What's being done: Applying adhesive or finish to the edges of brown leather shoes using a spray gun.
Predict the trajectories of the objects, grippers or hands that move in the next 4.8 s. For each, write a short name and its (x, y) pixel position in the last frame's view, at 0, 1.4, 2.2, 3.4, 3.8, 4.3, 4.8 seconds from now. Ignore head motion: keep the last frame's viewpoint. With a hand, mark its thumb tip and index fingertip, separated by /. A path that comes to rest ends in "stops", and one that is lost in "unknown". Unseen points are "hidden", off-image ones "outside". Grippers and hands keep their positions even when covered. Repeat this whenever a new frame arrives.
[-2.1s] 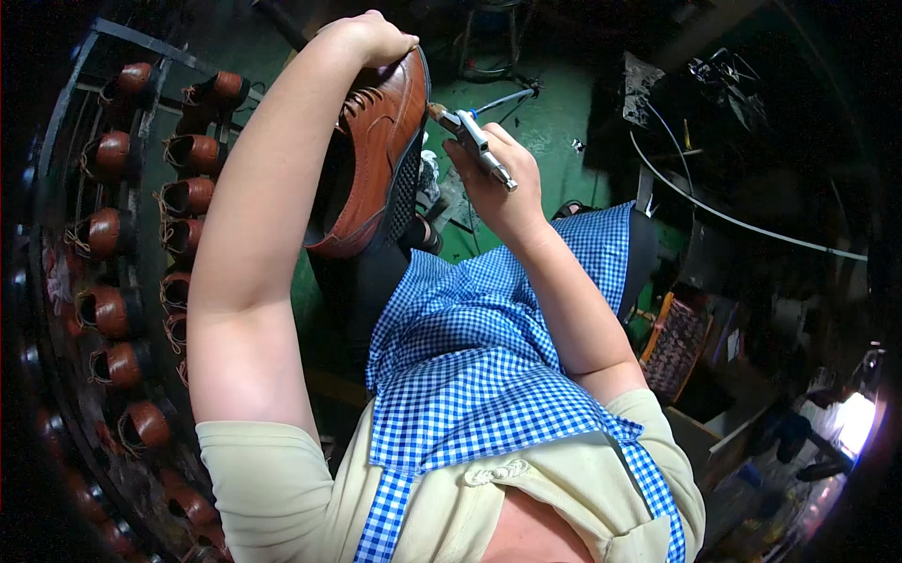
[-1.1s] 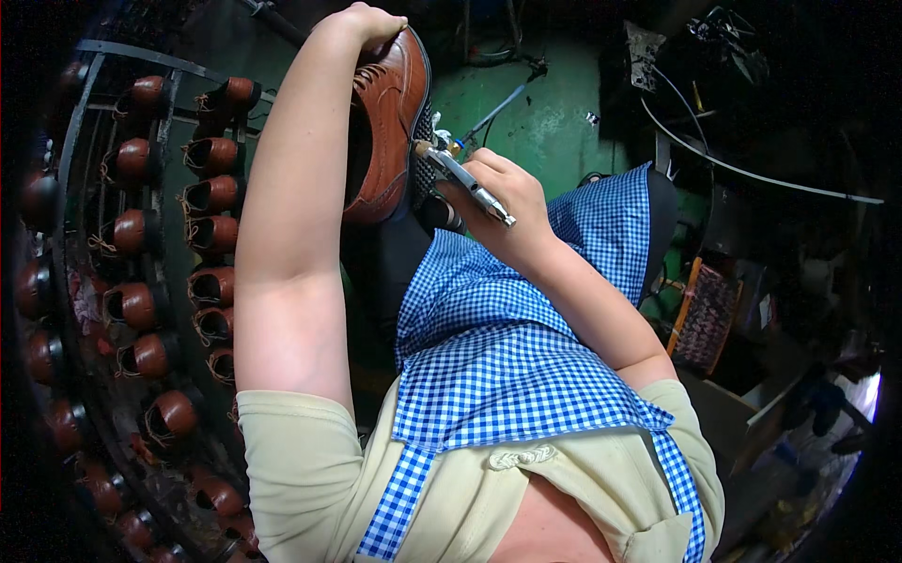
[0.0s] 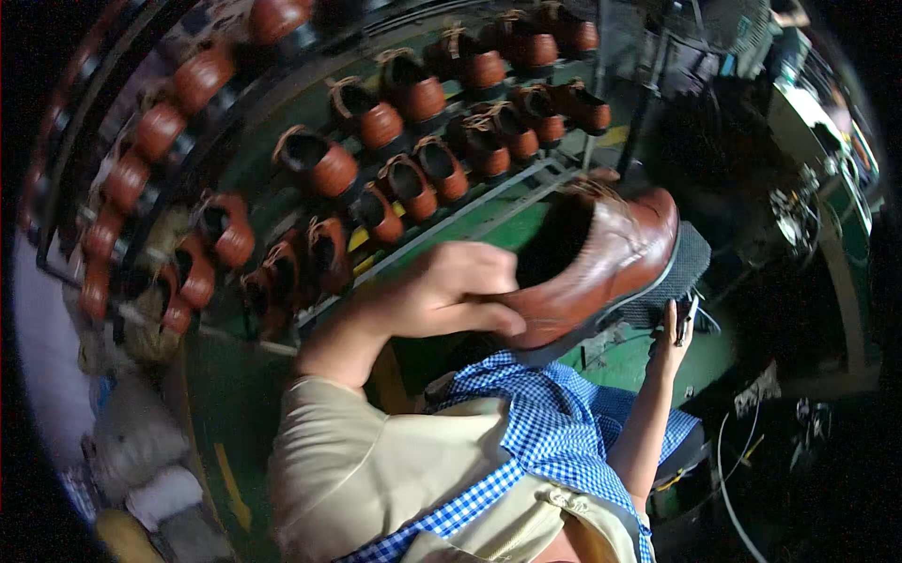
metal spray gun: (686, 321) (707, 317) (693, 304) (678, 357) (676, 353) (673, 352) (660, 387)
brown leather shoe: (585, 267) (277, 170) (291, 201) stops
brown leather shoe: (225, 228) hidden (504, 215) (655, 235) (650, 236) (653, 238) (668, 256)
black textured swivel shoe pad: (671, 274) (671, 274) (671, 274) (691, 290) (691, 287) (694, 291) (709, 307)
left hand: (512, 342)/(484, 302) (271, 152)/(245, 136) (493, 319)/(442, 294) (593, 293)/(635, 298) (588, 294)/(634, 301) (595, 301)/(634, 313) (641, 316)/(665, 336)
right hand: (673, 305)/(676, 300) (696, 310)/(703, 299) (677, 301)/(676, 292) (664, 356)/(669, 362) (665, 347)/(669, 352) (659, 349)/(664, 356) (645, 384)/(654, 387)

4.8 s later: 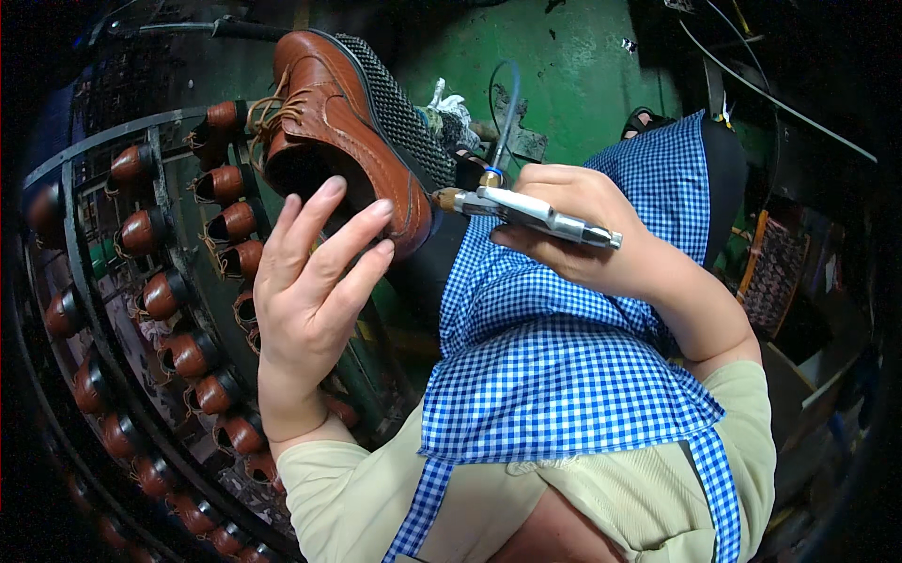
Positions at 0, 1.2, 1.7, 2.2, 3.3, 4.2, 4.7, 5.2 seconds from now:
metal spray gun: (521, 211) (557, 69) (483, 34) (460, 88) (475, 136) (531, 195) (570, 206) (593, 169)
brown leather shoe: (342, 141) (437, 36) (351, 137) (354, 136) (351, 127) (358, 136) (353, 120) (338, 107)
black textured swivel shoe pad: (397, 113) (445, 97) (420, 79) (406, 47) (409, 57) (367, 64) hidden hidden
left hand: (369, 263)/(397, 241) (435, 25)/outside outside outside (330, 262)/(330, 230) (381, 245)/(397, 198) (423, 219)/(441, 145) (470, 147)/(454, 75)
right hand: (500, 241)/(514, 225) (522, 92)/(528, 85) (448, 52)/(463, 44) (433, 110)/(458, 105) (455, 162)/(467, 149) (510, 218)/(533, 207) (549, 231)/(567, 214) (570, 192)/(589, 182)

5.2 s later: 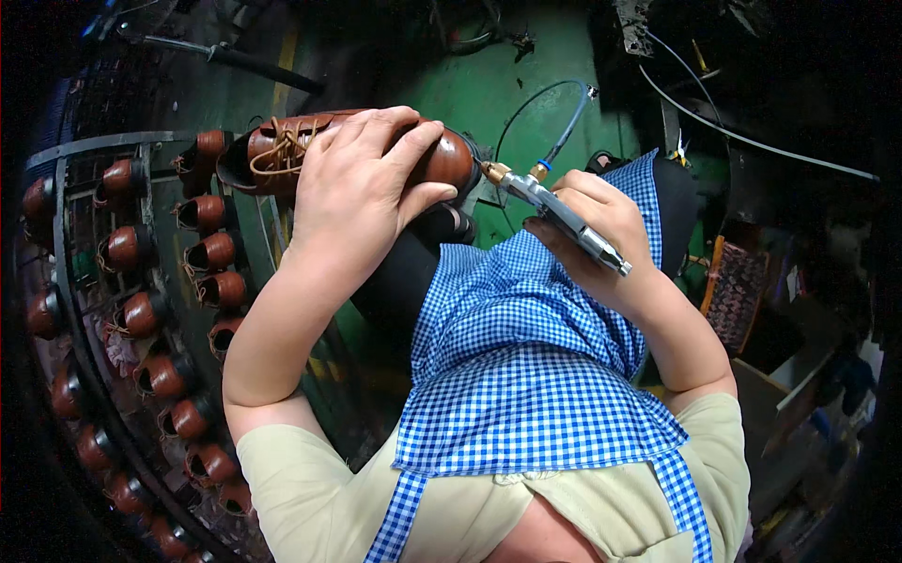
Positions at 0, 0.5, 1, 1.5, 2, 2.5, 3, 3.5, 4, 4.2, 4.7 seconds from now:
metal spray gun: (552, 210) (517, 117) (449, 106) (423, 143) (408, 207) (406, 237) (471, 171) (444, 183) (442, 189) (428, 190) (418, 197)
brown leather shoe: (331, 148) (294, 153) (347, 154) (332, 173) (330, 170) (333, 169) (318, 172) (325, 175) (316, 199) stops
black textured swivel shoe pad: hidden hidden (370, 191) (370, 198) (377, 152) (380, 162) (377, 182) stops
left hand: (445, 191)/(434, 125) (439, 94)/(398, 64) (391, 40)/(344, 51) (366, 44)/(331, 58) (347, 44)/(314, 66) (361, 44)/(321, 63) (299, 47)/(289, 57) (338, 300)/(322, 274) (367, 322)/(347, 313) (369, 329)/(349, 320) (366, 335)/(349, 324)
right hand: (531, 230)/(548, 221) (486, 135)/(505, 134) (420, 121)/(442, 123) (403, 159)/(425, 156) (394, 219)/(414, 213) (398, 247)/(413, 239) (454, 181)/(465, 176) (440, 198)/(454, 188) (423, 213)/(432, 203) (405, 213)/(423, 203) (398, 222)/(414, 213)

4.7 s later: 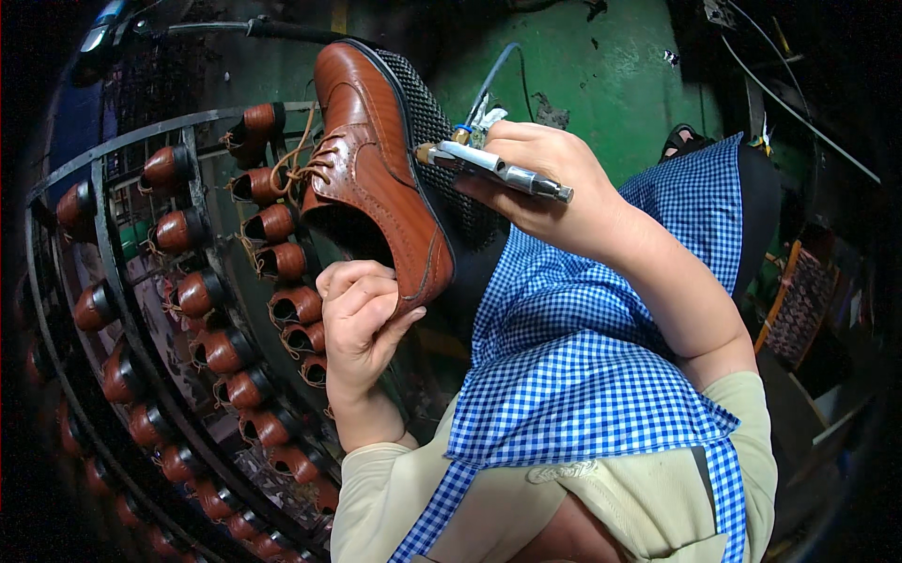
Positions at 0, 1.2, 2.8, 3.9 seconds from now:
metal spray gun: (490, 166) (546, 193) (534, 131) (585, 197)
brown leather shoe: (375, 173) (370, 181) (374, 179) (418, 178)
left hand: (428, 311)/(410, 299) (426, 312)/(411, 300) (422, 317)/(402, 305) (502, 321)/(470, 326)
right hand: (467, 194)/(486, 184) (525, 217)/(532, 201) (522, 146)/(531, 135) (559, 229)/(564, 219)

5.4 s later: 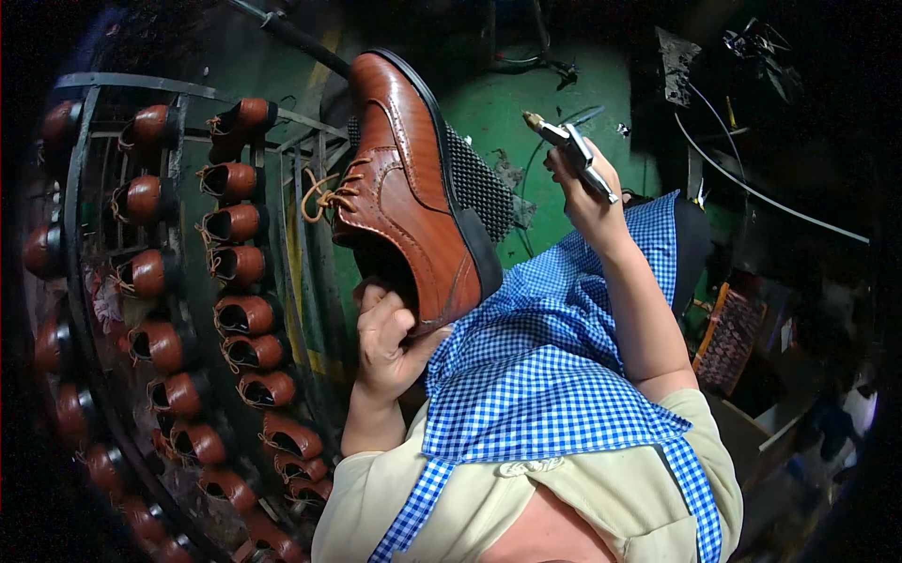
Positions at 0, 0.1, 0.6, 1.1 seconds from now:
metal spray gun: (571, 152) (555, 158) (555, 120) (555, 94)
brown leather shoe: (409, 194) (404, 191) (273, 369) (229, 456)
left hand: (447, 328)/(431, 320) (454, 321)/(425, 318) (363, 443)/(331, 465) (269, 460)/(254, 463)
right hand: (546, 159)/(554, 161) (538, 165)/(540, 164) (541, 123)/(538, 133) (535, 104)/(531, 80)

